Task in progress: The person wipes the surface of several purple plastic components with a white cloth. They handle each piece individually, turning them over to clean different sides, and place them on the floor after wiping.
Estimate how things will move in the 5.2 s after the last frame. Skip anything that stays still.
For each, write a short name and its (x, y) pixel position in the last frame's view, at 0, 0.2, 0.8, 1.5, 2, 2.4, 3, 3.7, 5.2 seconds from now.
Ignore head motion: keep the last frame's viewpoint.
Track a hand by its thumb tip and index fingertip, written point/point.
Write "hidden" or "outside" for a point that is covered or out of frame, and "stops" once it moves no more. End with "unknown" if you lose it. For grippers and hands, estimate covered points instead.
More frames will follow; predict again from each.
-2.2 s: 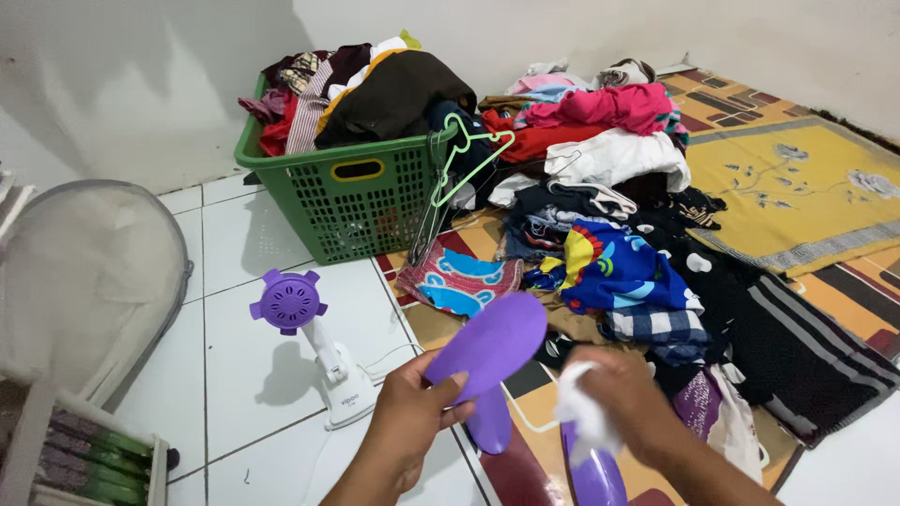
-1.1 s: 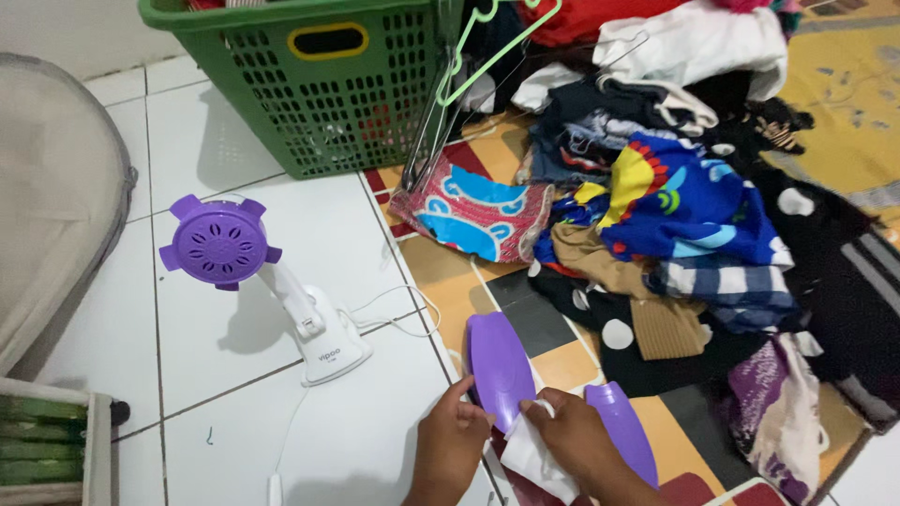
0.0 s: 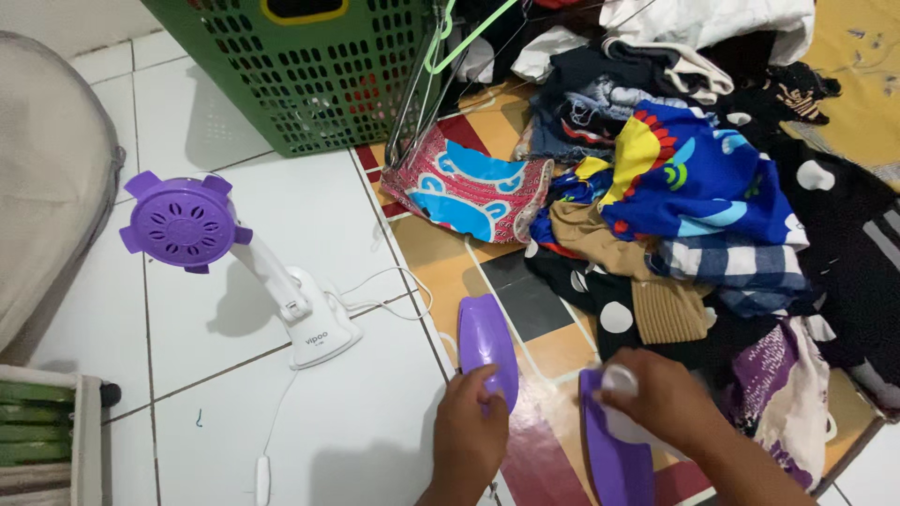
white cloth: (626, 405) (632, 408) (620, 420) (668, 229) (542, 305) (680, 208) (533, 305) (492, 390) (490, 429)
purple plastic fan blade: (487, 351) (500, 382) stops
purple plastic fan blade: (616, 450) (614, 437) (617, 450) (589, 346) (607, 287) (600, 336) (596, 297) (542, 303) (492, 335)
left hand: (496, 395)/(494, 367) (527, 421)/(531, 402) (554, 443)/(536, 403) (531, 363)/(539, 335) (542, 364)/(556, 311) (557, 409)/(572, 327) (534, 408)/(551, 327) (489, 437)/(500, 322) (421, 346)/(506, 318)
right hand: (593, 396)/(610, 372) (608, 450)/(611, 379) (580, 410)/(578, 379) (697, 268)/(700, 204) (591, 390)/(564, 307) (669, 295)/(714, 207) (576, 397)/(562, 311) (554, 463)/(499, 413) outside/(491, 453)

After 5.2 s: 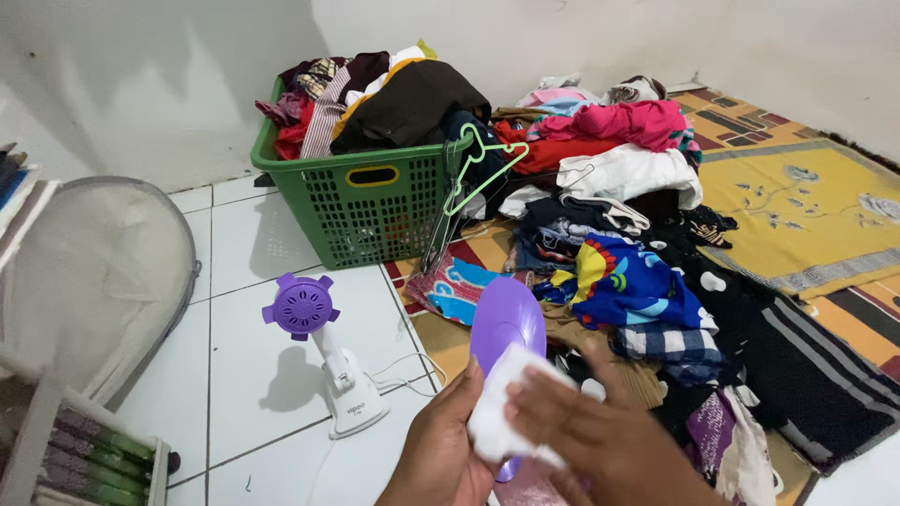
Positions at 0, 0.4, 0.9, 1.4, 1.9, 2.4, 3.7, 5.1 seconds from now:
white cloth: (509, 405) (501, 396) (550, 322) (490, 404) (576, 321) (515, 352) (592, 314) (527, 379)
purple plastic fan blade: (508, 340) (499, 334) (537, 398) (545, 353) (551, 392) (553, 365) (551, 377) (554, 409)
left hand: (469, 353)/(514, 343) (455, 362)/(496, 350) (525, 413)/(545, 394) (524, 455)/(515, 382) (541, 421)/(540, 405) (525, 405)/(529, 385) (532, 405)/(528, 380) (526, 404)/(529, 408)
right hand: (538, 462)/(511, 413) (533, 461)/(504, 401) (565, 374)/(545, 327) (528, 465)/(498, 411) (591, 370)/(584, 321) (550, 418)/(524, 360) (613, 349)/(602, 305) (568, 377)/(549, 340)

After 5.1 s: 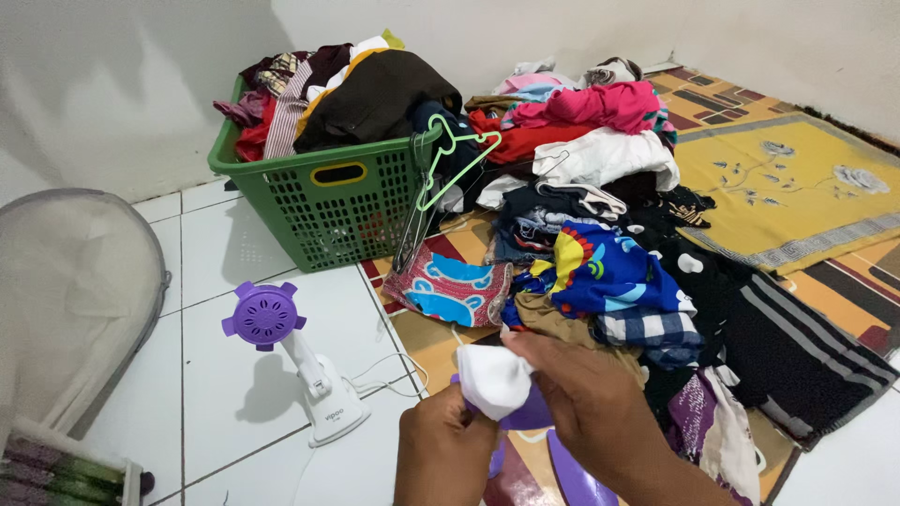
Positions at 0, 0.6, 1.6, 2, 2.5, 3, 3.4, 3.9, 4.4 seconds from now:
white cloth: (494, 379) (551, 308) (531, 324) (582, 323) (491, 371) (557, 343) (459, 415) (585, 323) (472, 399)
purple plastic fan blade: (526, 408) (522, 411) (501, 384) (511, 374) (488, 402) (521, 387) (543, 356) (528, 375) (546, 354)
left hand: (497, 404)/(501, 408) (512, 425)/(506, 409) (495, 401)/(501, 368) (496, 399)/(502, 372) (496, 403)/(507, 402) (511, 408)/(515, 392) (501, 409)/(507, 394) (512, 392)/(513, 371) (517, 432)/(513, 377)
right hand: (536, 375)/(514, 337) (586, 325)/(570, 312) (544, 365)/(526, 317) (599, 340)/(587, 309) (535, 374)/(500, 347) (576, 352)/(557, 316) (496, 411)/(458, 395) (606, 335)/(593, 302) (510, 423)/(487, 401)

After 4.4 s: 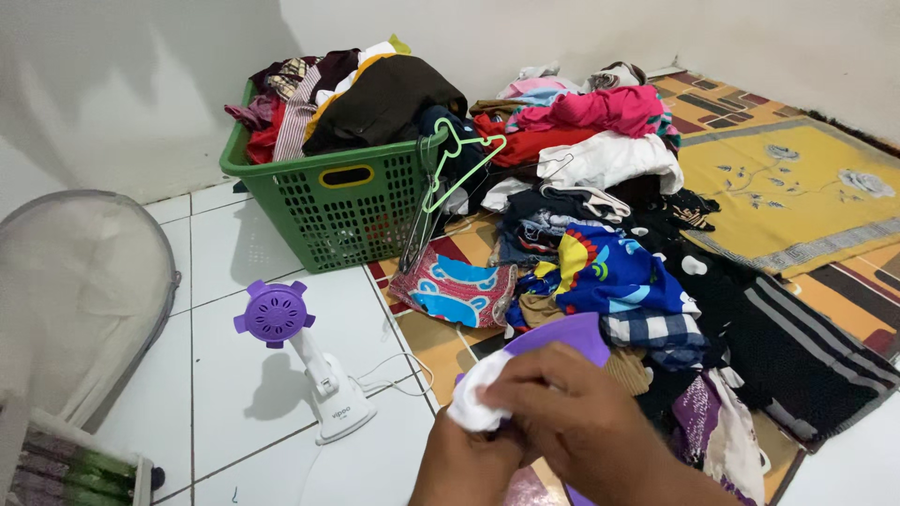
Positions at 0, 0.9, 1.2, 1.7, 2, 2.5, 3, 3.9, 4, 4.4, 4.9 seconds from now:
white cloth: (480, 394) (467, 390) (563, 315) (488, 374) (508, 347) (516, 400) (552, 311) (571, 290) (587, 288) (621, 351) (572, 307)
purple plastic fan blade: (551, 351) (556, 351) (528, 370) (546, 352) (531, 381) (527, 355) (541, 378) (534, 371) (540, 373) (545, 376) (532, 371)
left hand: (523, 427)/(518, 374) (522, 430)/(516, 364) (524, 413)/(535, 379) (539, 430)/(547, 397) (542, 431)/(548, 398) (456, 372)/(504, 365) (521, 407)/(544, 388) (518, 432)/(533, 393) (514, 430)/(529, 385) (471, 431)/(518, 376) (494, 403)/(494, 347)
right hand: (517, 417)/(494, 395) (509, 413)/(486, 391) (575, 334)/(576, 311) (526, 395)/(509, 372) (534, 378)/(516, 347) (558, 411)/(534, 408) (582, 344)/(564, 319) (584, 320)/(584, 298) (596, 308)/(599, 287) (613, 313)/(591, 308) (592, 332)/(583, 308)

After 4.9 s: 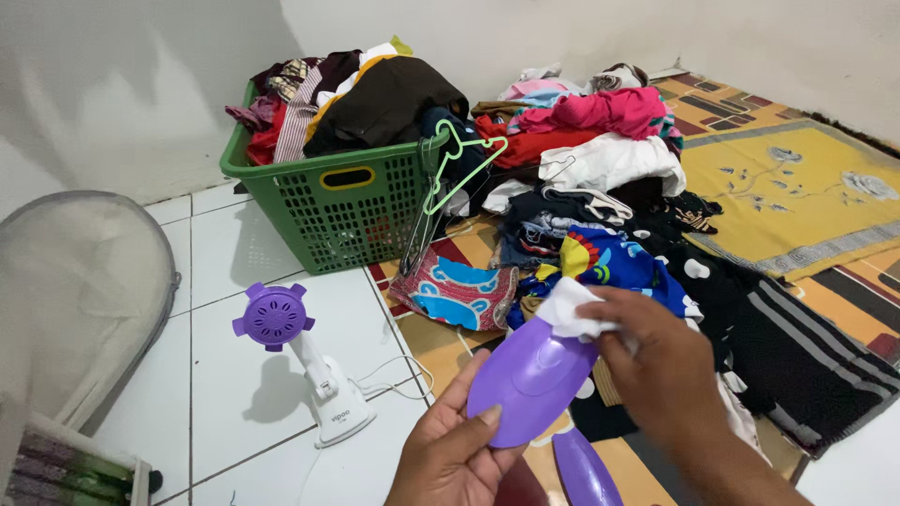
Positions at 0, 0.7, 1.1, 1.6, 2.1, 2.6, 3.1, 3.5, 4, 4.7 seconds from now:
white cloth: (574, 311) (476, 368) (550, 305) (461, 420) (557, 319) (458, 413) (557, 319) (466, 372) (521, 342) (558, 306)
purple plastic fan blade: (533, 377) (537, 338) (526, 378) (501, 331) (515, 382) (504, 325) (522, 389) (506, 332) (492, 381) (533, 409)
left hand: (494, 409)/(493, 351) (499, 445)/(494, 358) (506, 466)/(504, 355) (410, 379)/(454, 349) (462, 401)/(486, 353) (396, 364)/(464, 346) (481, 410)/(496, 363) (424, 400)/(459, 360) (458, 411)/(468, 357) (492, 436)/(503, 385)
right hand: (594, 337)/(585, 312) (535, 399)/(477, 372) (578, 354)/(544, 301) (494, 473)/(452, 428) (596, 361)/(553, 321) (490, 459)/(454, 416) (590, 366)/(557, 314) (503, 434)/(455, 385) (555, 397)/(513, 345) (572, 341)/(554, 300)

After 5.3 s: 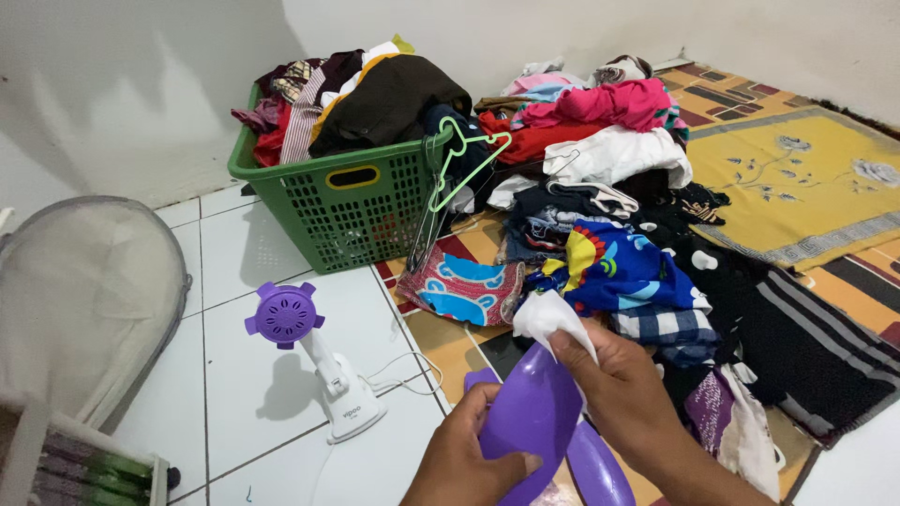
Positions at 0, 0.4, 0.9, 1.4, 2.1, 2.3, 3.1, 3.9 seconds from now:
white cloth: (550, 323) (601, 315) (593, 311) (573, 350) (545, 390) (583, 355) (558, 389) (559, 389)
purple plastic fan blade: (533, 415) (519, 419) (541, 418) (491, 382) (489, 368) (494, 383) (482, 360) (483, 362)
left hand: (534, 462)/(518, 400) (502, 441)/(501, 391) (541, 438)/(546, 367) (505, 405)/(505, 377) (491, 399)/(490, 364) (495, 395)/(479, 328) (453, 385)/(470, 359) (448, 385)/(470, 362)
right hand: (558, 339)/(536, 337) (645, 268)/(577, 277) (638, 273)/(576, 264) (618, 318)/(594, 312) (542, 394)/(525, 369) (565, 362)/(556, 341) (553, 396)/(533, 367) (565, 397)/(543, 370)

